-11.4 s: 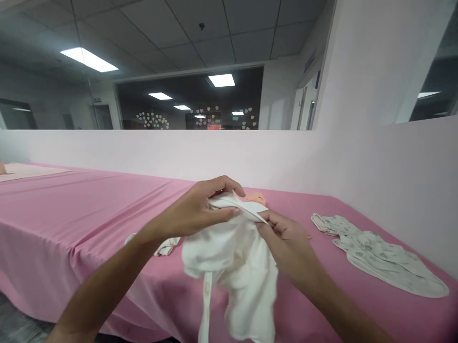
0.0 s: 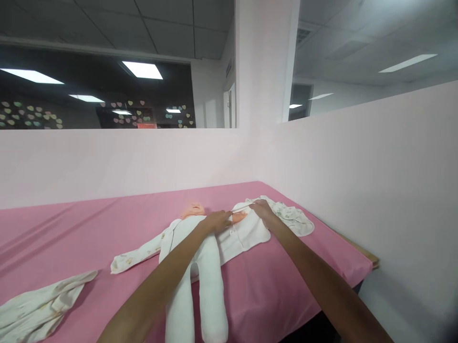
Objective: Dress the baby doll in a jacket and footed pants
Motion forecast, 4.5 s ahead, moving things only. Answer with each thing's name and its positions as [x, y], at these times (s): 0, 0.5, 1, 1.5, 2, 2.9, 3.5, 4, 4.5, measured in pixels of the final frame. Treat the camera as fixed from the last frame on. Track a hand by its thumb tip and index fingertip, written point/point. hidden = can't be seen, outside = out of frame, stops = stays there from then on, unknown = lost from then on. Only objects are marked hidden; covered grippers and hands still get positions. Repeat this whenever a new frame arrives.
white patterned baby jacket: [242, 234] [238, 234] [228, 241] [210, 229] [213, 245] [215, 243] [210, 236] [207, 234] [204, 232]
left hand: [232, 223]/[233, 216] [229, 229]/[230, 226] unknown
right hand: [251, 206]/[256, 208] [241, 205]/[245, 207] [220, 232]/[218, 226] [195, 244]/[189, 231] [208, 219]/[215, 226] [211, 217]/[215, 220] [204, 209]/[203, 211] [204, 208]/[202, 210] [201, 208]/[198, 214]

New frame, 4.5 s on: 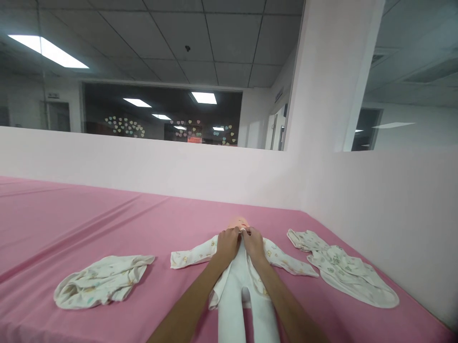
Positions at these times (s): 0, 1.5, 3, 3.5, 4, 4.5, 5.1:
left hand: [237, 235]/[238, 235] [240, 231]/[239, 238] [230, 244]/[233, 244] [237, 242]/[240, 245] [239, 245]/[240, 249] [241, 247]/[240, 253] [241, 243]/[239, 251]
right hand: [245, 229]/[241, 234] [247, 230]/[241, 231] [248, 248]/[247, 250] [253, 243]/[250, 248] [250, 244]/[246, 243] [246, 247]/[242, 246] [247, 250]/[243, 244]

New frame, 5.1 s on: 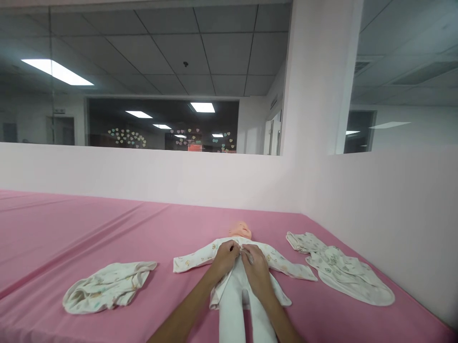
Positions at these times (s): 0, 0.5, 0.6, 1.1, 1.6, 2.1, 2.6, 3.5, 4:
left hand: [238, 245]/[237, 253] [227, 266]/[227, 270] [227, 267]/[228, 268] [238, 261]/[239, 265] [239, 263]/[240, 265] [237, 262]/[238, 267] [235, 265]/[237, 273] [238, 267]/[238, 271] [239, 261]/[239, 273]
right hand: [245, 252]/[241, 246] [256, 274]/[251, 268] [255, 277]/[251, 272] [251, 261]/[247, 262] [248, 261]/[244, 262] [248, 262]/[245, 263] [245, 267]/[239, 266] [245, 268]/[237, 269] [245, 271]/[240, 266]

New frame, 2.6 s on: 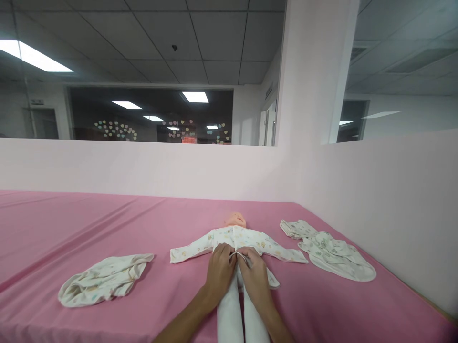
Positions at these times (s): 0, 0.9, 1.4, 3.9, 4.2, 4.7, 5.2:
white patterned baby jacket: [238, 245] [238, 244] [238, 245] [234, 230] stops
white patterned footed pants: [105, 279] [105, 279] [105, 279] [104, 274] [120, 264] [170, 342] [243, 327]
left hand: [230, 253]/[233, 260] [233, 254]/[233, 258] [234, 249]/[234, 260] [108, 296]/[123, 285] [126, 256]/[131, 256] [177, 232]/[181, 220] [216, 313]/[226, 268]
right hand: [241, 254]/[235, 253] [240, 255]/[232, 257] [241, 257]/[236, 253] [245, 232]/[246, 227] [248, 230]/[250, 224] [185, 274]/[197, 228] [254, 230]/[245, 221]

